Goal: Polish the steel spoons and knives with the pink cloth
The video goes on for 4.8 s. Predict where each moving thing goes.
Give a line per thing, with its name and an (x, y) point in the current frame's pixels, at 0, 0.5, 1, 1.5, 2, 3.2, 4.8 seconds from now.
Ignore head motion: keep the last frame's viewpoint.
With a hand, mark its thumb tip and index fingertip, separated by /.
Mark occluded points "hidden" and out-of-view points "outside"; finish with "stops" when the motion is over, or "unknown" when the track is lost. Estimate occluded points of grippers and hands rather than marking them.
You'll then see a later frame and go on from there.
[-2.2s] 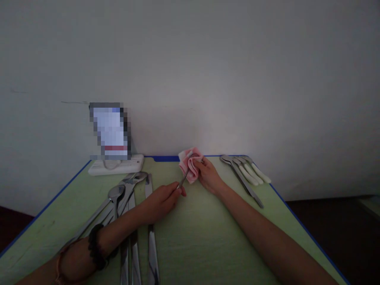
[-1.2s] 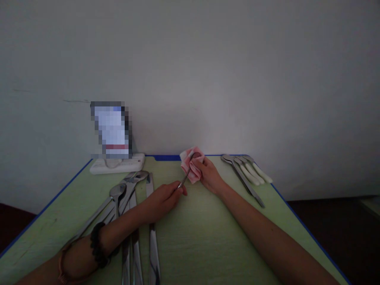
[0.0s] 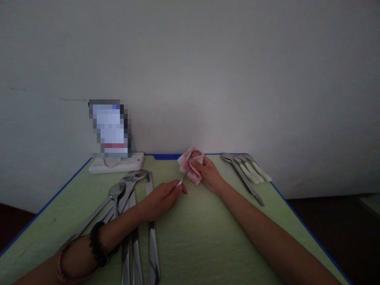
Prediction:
pink cloth: (190, 165) (195, 166) (201, 165) (196, 167) (196, 167) (196, 167) (190, 167)
steel spoon: (188, 171) (188, 175) (192, 175) (188, 176) (188, 168) (188, 173) (185, 183)
left hand: (182, 186)/(184, 194) (183, 188)/(185, 196) (184, 191)/(187, 196) (184, 186)/(188, 197) (179, 178)/(182, 172) (184, 187)/(187, 189) (186, 201)/(191, 203)
right hand: (191, 160)/(191, 156) (196, 154)/(194, 156) (212, 146)/(199, 151) (197, 154)/(193, 156) (203, 154)/(196, 152) (203, 151)/(199, 154) (192, 162)/(190, 159)

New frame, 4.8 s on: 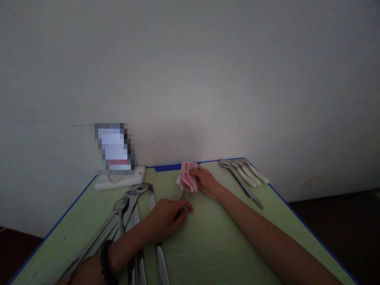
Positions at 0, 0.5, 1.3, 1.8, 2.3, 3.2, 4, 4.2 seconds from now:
steel spoon: (183, 192) (185, 192) (189, 194) (189, 192) (188, 191) (190, 192) (189, 184) (190, 188)
right hand: (189, 172)/(188, 169) (190, 166)/(187, 166) (191, 170)/(191, 166) (191, 166)/(190, 169) (192, 175)/(187, 166) (201, 156)/(192, 166) (189, 169)/(190, 167) (194, 163)/(196, 163)

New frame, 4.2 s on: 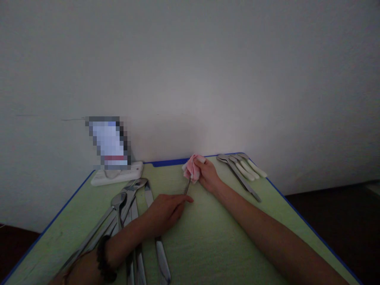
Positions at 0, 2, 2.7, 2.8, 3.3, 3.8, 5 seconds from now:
pink cloth: (192, 168) (194, 166) (192, 175) (192, 176) (195, 183) (196, 169) (193, 168)
steel spoon: (189, 183) (182, 178) (175, 177) (176, 177) (175, 181) (188, 184) (190, 184)
left hand: (183, 202)/(192, 201) (170, 186)/(178, 188) (154, 172)/(166, 177) (157, 174)/(169, 182) (157, 177)/(162, 191) (186, 211)/(189, 213) (190, 218)/(202, 206)
right hand: (192, 158)/(194, 158) (197, 154)/(195, 158) (187, 164)/(184, 166) (187, 166)/(184, 167) (186, 172)/(184, 178) (195, 153)/(188, 163) (194, 158)/(189, 161)

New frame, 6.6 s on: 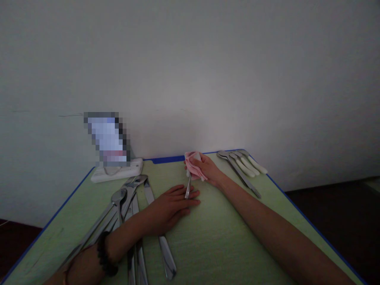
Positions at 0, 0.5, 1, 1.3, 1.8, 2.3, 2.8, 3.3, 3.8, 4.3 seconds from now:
pink cloth: (194, 166) (196, 164) (196, 164) (193, 165) (192, 169) (196, 165) (190, 172) (195, 167) (192, 170) (191, 171)
steel spoon: (190, 179) (191, 179) (192, 179) (190, 178) (188, 177) (190, 176) (186, 168) stops
left hand: (188, 211)/(202, 203) (187, 207)/(201, 202) (186, 208)/(202, 203) (186, 207)/(200, 200) (186, 204)/(199, 200) (183, 203)/(199, 200) (184, 199)/(195, 194) (183, 201)/(197, 198) (186, 203)/(197, 199) (186, 203)/(197, 199)
right hand: (189, 158)/(187, 157) (195, 149)/(192, 156) (198, 149)/(193, 154) (193, 150)/(188, 159) (189, 155)/(184, 160) (197, 151)/(190, 154) (186, 158)/(181, 167) (194, 152)/(188, 158) (189, 156)/(184, 163) (187, 157)/(183, 165)

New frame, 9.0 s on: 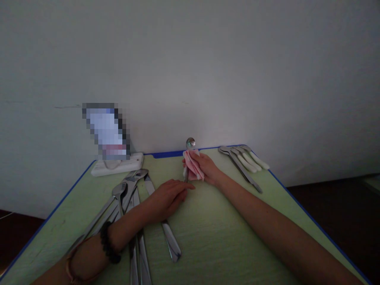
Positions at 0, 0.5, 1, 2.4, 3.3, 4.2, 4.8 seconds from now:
left hand: (187, 193)/(194, 189) (186, 191)/(191, 187) (186, 192)/(193, 175) (186, 193)/(192, 172) (184, 187)/(186, 165) (184, 186)/(188, 166) (171, 164)/(175, 164)
right hand: (188, 151)/(185, 159) (189, 152)/(185, 160) (188, 152)/(185, 160) (188, 156)/(183, 159) (189, 154)/(185, 157) (188, 151)/(182, 158) (183, 158)/(188, 165)

